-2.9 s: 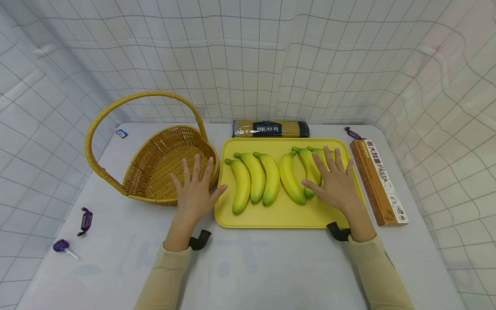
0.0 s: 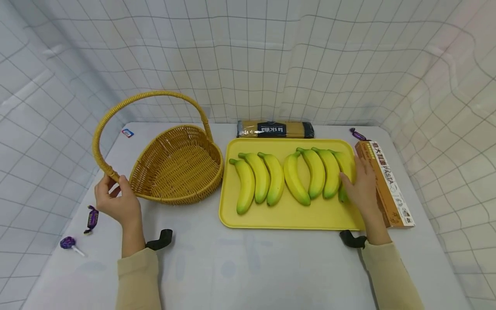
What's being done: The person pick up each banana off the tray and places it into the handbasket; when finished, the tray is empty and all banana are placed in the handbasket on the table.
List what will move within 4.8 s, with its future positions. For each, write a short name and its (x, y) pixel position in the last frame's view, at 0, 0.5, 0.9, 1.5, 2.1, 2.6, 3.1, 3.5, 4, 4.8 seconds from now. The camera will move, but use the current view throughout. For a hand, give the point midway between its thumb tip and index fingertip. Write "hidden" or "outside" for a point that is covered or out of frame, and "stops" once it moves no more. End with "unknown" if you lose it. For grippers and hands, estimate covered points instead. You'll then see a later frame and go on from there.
yellow banana with green tips: (347, 171) (347, 171) (348, 171) (348, 171) (348, 164) (329, 155) (276, 145) (229, 142) (185, 144) (174, 171)
right hand: (341, 164) (343, 167) (344, 168) (343, 171) (344, 165) (325, 154) (273, 145) (226, 142) (183, 145) (172, 170)

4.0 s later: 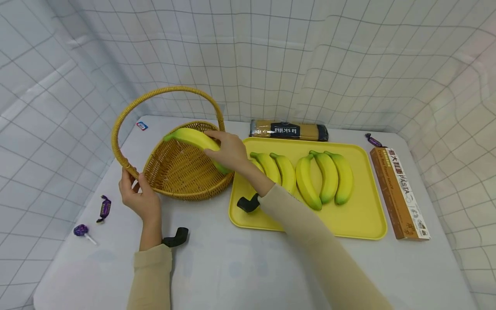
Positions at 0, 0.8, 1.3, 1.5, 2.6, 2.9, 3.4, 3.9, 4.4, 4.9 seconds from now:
yellow banana with green tips: (200, 141) (187, 167) (190, 173) stops
right hand: (198, 141) (184, 165) (186, 169) (187, 170) (185, 158) (204, 156) (263, 159) (313, 159) (339, 160) (344, 162)

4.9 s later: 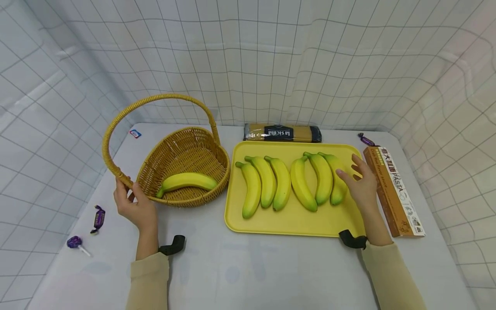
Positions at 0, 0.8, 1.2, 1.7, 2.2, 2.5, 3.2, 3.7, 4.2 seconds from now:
yellow banana with green tips: (339, 177) (339, 177) (339, 177) (339, 176) (340, 176) (342, 174) (342, 166) (323, 159) (282, 150)
right hand: (338, 162) (335, 167) (333, 168) (333, 170) (334, 170) (337, 171) (336, 163) (319, 155) (275, 146)

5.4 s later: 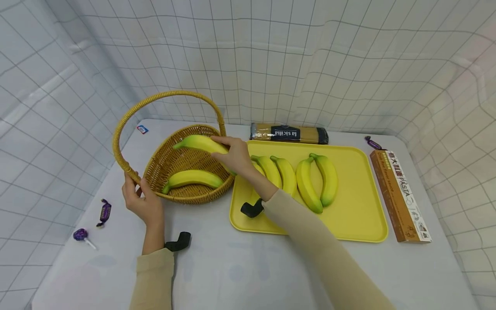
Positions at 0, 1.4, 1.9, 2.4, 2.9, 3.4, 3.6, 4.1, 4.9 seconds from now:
yellow banana with green tips: (206, 145) (197, 159) (198, 164) stops
right hand: (203, 145) (191, 156) (193, 160) (192, 159) (189, 154) (211, 157) (237, 156) (297, 152) (327, 159)

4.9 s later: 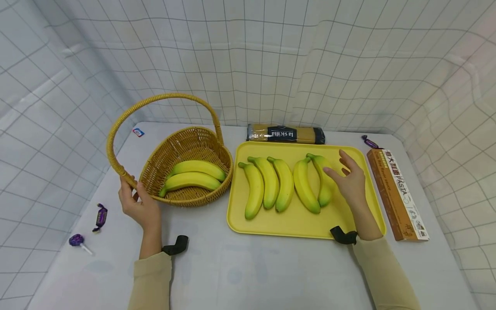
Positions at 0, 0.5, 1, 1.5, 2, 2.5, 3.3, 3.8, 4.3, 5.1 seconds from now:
yellow banana with green tips: (326, 178) (326, 178) (326, 178) (326, 178) (327, 177) (329, 178) (333, 173) (325, 168) (284, 153) (203, 137)
right hand: (324, 159) (323, 162) (321, 165) (319, 168) (319, 169) (321, 170) (327, 167) (318, 161) (273, 147) (200, 137)

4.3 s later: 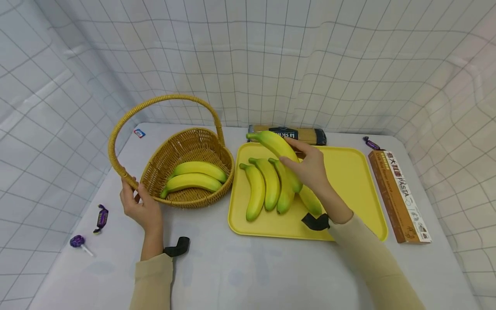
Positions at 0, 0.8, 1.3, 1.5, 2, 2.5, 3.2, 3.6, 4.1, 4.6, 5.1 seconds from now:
yellow banana with green tips: (285, 154) (204, 138) (193, 140) (194, 143) (194, 148) (196, 152) (198, 155) stops
right hand: (275, 148) (201, 138) (189, 139) (189, 142) (189, 146) (189, 149) (190, 151) (189, 149) (191, 148) (231, 156) (284, 163)

